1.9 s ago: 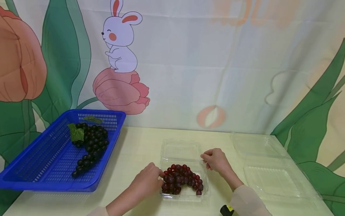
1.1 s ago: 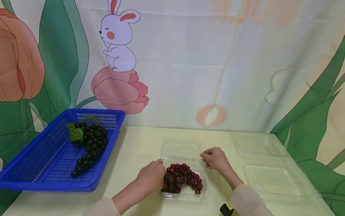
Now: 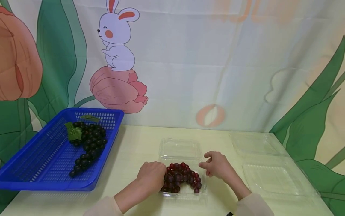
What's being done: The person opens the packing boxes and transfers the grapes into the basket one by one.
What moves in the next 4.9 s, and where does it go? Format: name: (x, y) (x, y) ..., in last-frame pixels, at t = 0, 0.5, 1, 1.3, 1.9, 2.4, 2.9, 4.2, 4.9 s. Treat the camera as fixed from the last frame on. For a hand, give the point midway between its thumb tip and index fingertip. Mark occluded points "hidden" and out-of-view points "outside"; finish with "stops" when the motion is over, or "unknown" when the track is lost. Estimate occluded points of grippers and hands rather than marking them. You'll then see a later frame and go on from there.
bunch of red grapes: (179, 176) (179, 176) (178, 176) (178, 176) (178, 175) (178, 175) (178, 175) (180, 173) (175, 168)
left hand: (156, 171) (157, 171) (158, 171) (161, 168) (164, 165) (164, 165) (164, 164) (167, 152) (171, 143)
right hand: (195, 155) (196, 165) stops

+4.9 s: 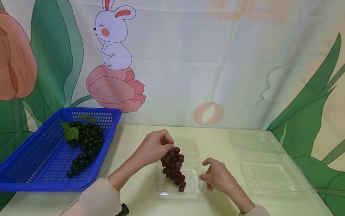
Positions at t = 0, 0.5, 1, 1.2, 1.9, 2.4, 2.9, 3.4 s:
bunch of red grapes: (173, 166) (173, 160) (172, 150) (170, 147) (169, 142) (165, 137) (157, 133) (145, 127)
left hand: (169, 141) (170, 135) (168, 126) (167, 122) (166, 116) (163, 111) (154, 107) (143, 99)

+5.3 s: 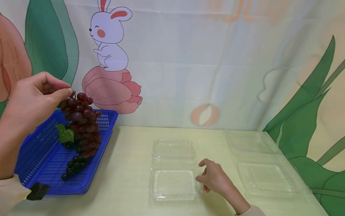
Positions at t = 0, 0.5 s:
bunch of red grapes: (82, 123) (72, 124)
left hand: (79, 91) (64, 92)

